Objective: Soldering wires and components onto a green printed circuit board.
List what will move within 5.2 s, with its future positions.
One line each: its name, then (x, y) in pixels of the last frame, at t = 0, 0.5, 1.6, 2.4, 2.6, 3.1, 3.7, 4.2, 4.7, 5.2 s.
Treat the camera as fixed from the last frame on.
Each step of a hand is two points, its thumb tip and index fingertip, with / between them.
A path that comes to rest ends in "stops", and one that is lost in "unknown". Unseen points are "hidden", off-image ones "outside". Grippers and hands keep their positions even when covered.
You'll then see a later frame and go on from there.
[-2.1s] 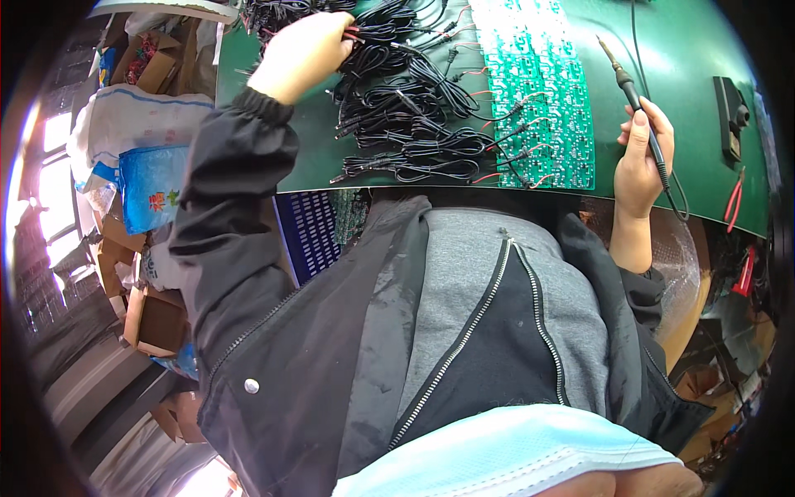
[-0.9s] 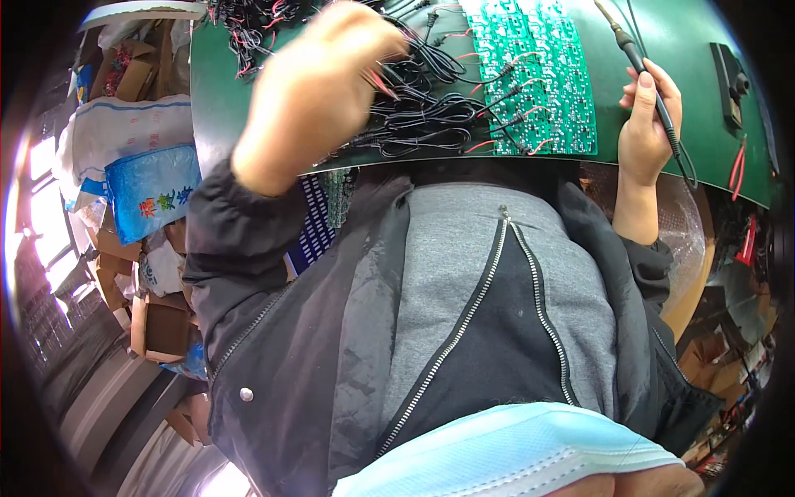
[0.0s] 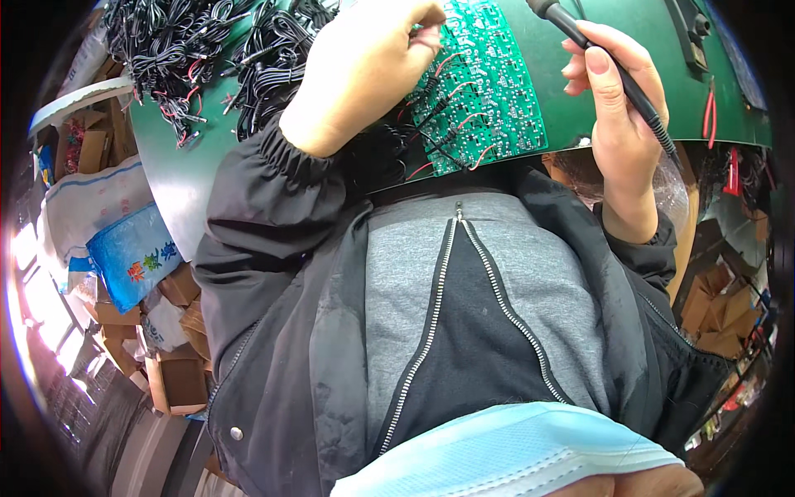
black soldering iron: (586, 47) (569, 78) (577, 60) (595, 63) (603, 64) (585, 78) (577, 80) (598, 83) (609, 56) (604, 53)
coiled black cable with red leads: (429, 35) (438, 36) (436, 34) (433, 30) (430, 31) (435, 37) (436, 40) (435, 38) (298, 57) (298, 57)
left hand: (438, 31)/(437, 17) (437, 28)/(426, 20) (434, 26)/(424, 20) (432, 26)/(423, 19) (439, 25)/(429, 16) (443, 32)/(431, 26) (444, 35)/(434, 29) (444, 34)/(437, 29) outside (260, 12)/(251, 2)
right hand: (594, 57)/(583, 25) (574, 79)/(563, 57) (556, 59)/(548, 39) (593, 65)/(584, 37) (607, 77)/(597, 46) (583, 81)/(570, 53) (570, 84)/(556, 57) (590, 85)/(578, 54) (615, 67)/(606, 39) (624, 71)/(612, 41)

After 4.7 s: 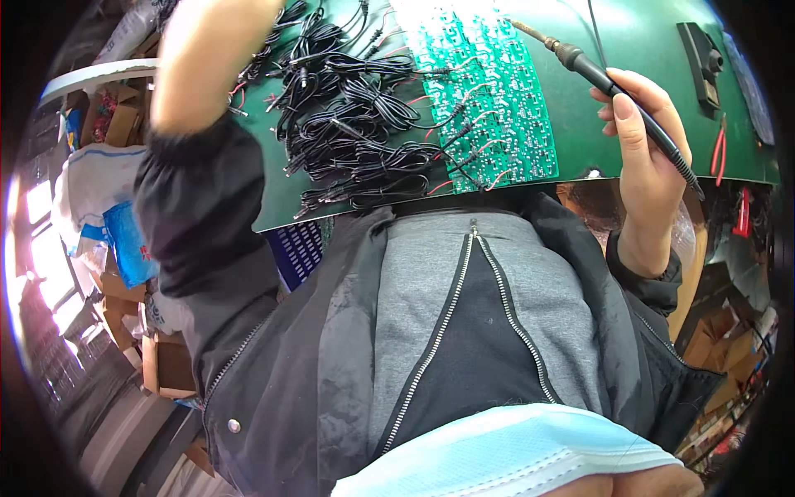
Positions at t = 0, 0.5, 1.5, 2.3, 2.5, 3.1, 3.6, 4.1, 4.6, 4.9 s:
black soldering iron: (611, 89) (608, 87) (591, 49) (520, 20) (540, 14) (497, 32) (508, 33) outside outside outside
coiled black cable with red leads: hidden (309, 40) (403, 38) (415, 35) (426, 41) (434, 38) (446, 28) (467, 24) (484, 32) (493, 37)
left hand: outside (312, 25)/(304, 15) (414, 31)/(409, 18) (441, 31)/(438, 25) (452, 46)/(440, 41) (456, 40)/(454, 34) (468, 35)/(460, 36) (471, 29)/(460, 20) (484, 36)/(472, 27) (491, 39)/(482, 29)
right hand: (616, 100)/(610, 74) (625, 103)/(616, 76) (574, 57)/(568, 27) (473, 30)/outside (491, 23)/outside (486, 56)/(472, 15) (490, 51)/(475, 11) outside outside outside

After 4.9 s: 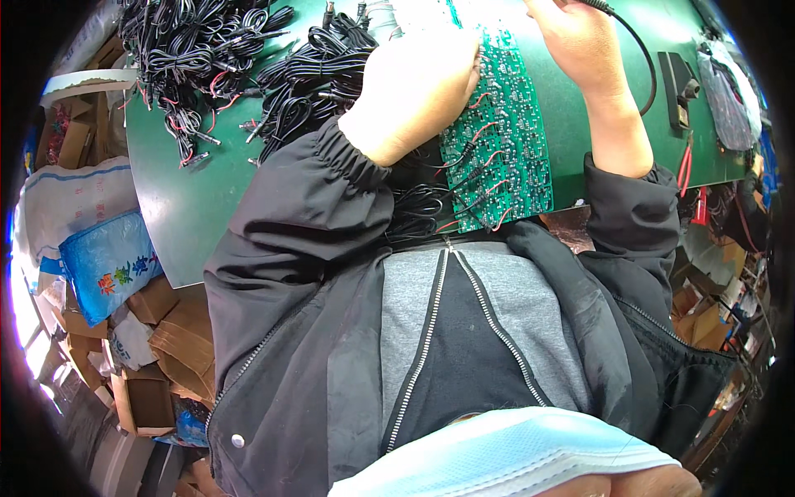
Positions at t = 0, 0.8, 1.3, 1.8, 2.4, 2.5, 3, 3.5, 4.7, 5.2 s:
black soldering iron: (586, 2) (579, 110) (573, 109) (589, 101) (590, 109) (581, 114) (570, 121) (570, 121) (604, 23) (586, 7)
coiled black cable with red leads: (477, 62) (454, 56) (455, 58) (455, 56) (446, 55) (438, 66) (444, 67) (450, 70) hidden hidden
left hand: (476, 64)/(468, 53) (460, 59)/(448, 52) (462, 57)/(449, 50) (460, 57)/(450, 49) (460, 66)/(459, 54) (451, 69)/(449, 58) (455, 69)/(443, 61) (458, 69)/(447, 60) (450, 29)/(446, 24) (434, 26)/(431, 33)
right hand: outside (577, 112)/(570, 90) (569, 111)/(561, 87) (596, 107)/(587, 83) (596, 115)/(588, 92) (587, 118)/(578, 97) (573, 124)/(564, 100) (568, 122)/(561, 103) outside outside

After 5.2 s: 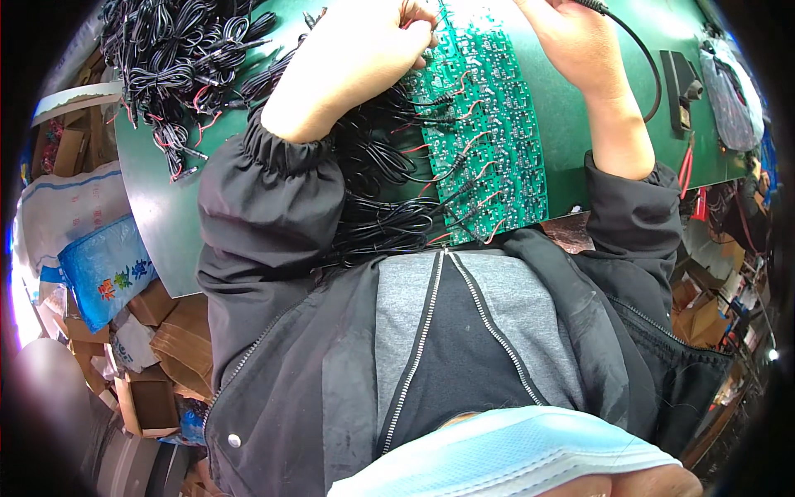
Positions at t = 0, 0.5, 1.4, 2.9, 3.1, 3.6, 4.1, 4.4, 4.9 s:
black soldering iron: (586, 4) (578, 37) (566, 80) (591, 71) (594, 74) (577, 81) (575, 78) (591, 78) (581, 75)
left hand: (423, 25)/(420, 32) (441, 36)/(427, 30) (437, 47)/(425, 41) (448, 61)/(440, 56) (445, 56)/(443, 43) (434, 43)/(431, 34) (435, 41)/(429, 36) (434, 41)/(426, 38) (438, 39)/(429, 26)
right hand: outside (585, 44)/(578, 30) (562, 84)/(556, 68) (585, 74)/(580, 57) (585, 75)/(579, 58) (566, 81)/(562, 64) (554, 77)/(551, 58) (560, 74)/(556, 55) (560, 69)/(558, 53)

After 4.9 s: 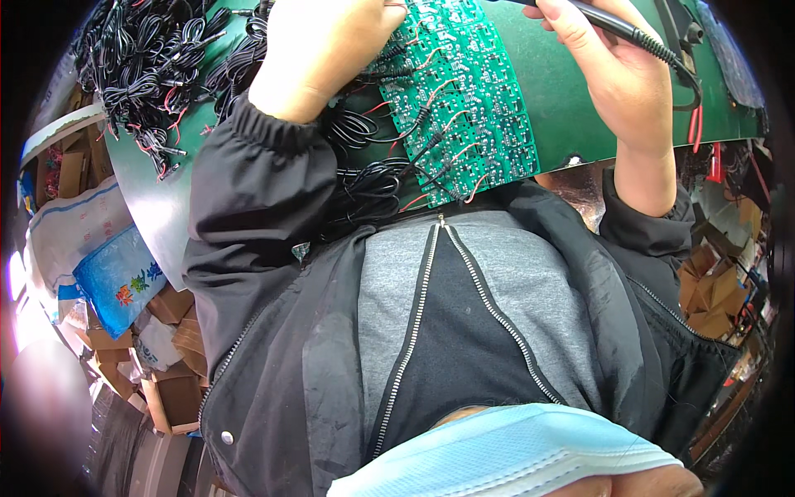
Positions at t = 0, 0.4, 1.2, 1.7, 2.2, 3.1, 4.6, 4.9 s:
black soldering iron: (566, 9) outside outside outside outside outside (557, 4) (559, 1)

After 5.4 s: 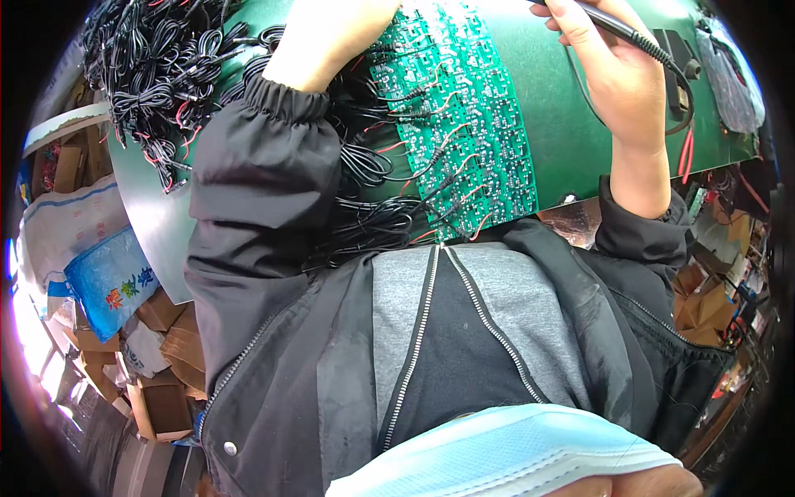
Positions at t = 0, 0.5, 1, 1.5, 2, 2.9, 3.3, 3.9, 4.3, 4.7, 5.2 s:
black soldering iron: (584, 11) (559, 12) (547, 11) (567, 11) (561, 53) (586, 22) (549, 8) (583, 4) outside stops
right hand: (553, 5)/outside (536, 14)/outside (526, 12)/(520, 1) (540, 7)/outside (555, 58)/(550, 39) (552, 16)/outside (521, 7)/outside outside outside outside outside

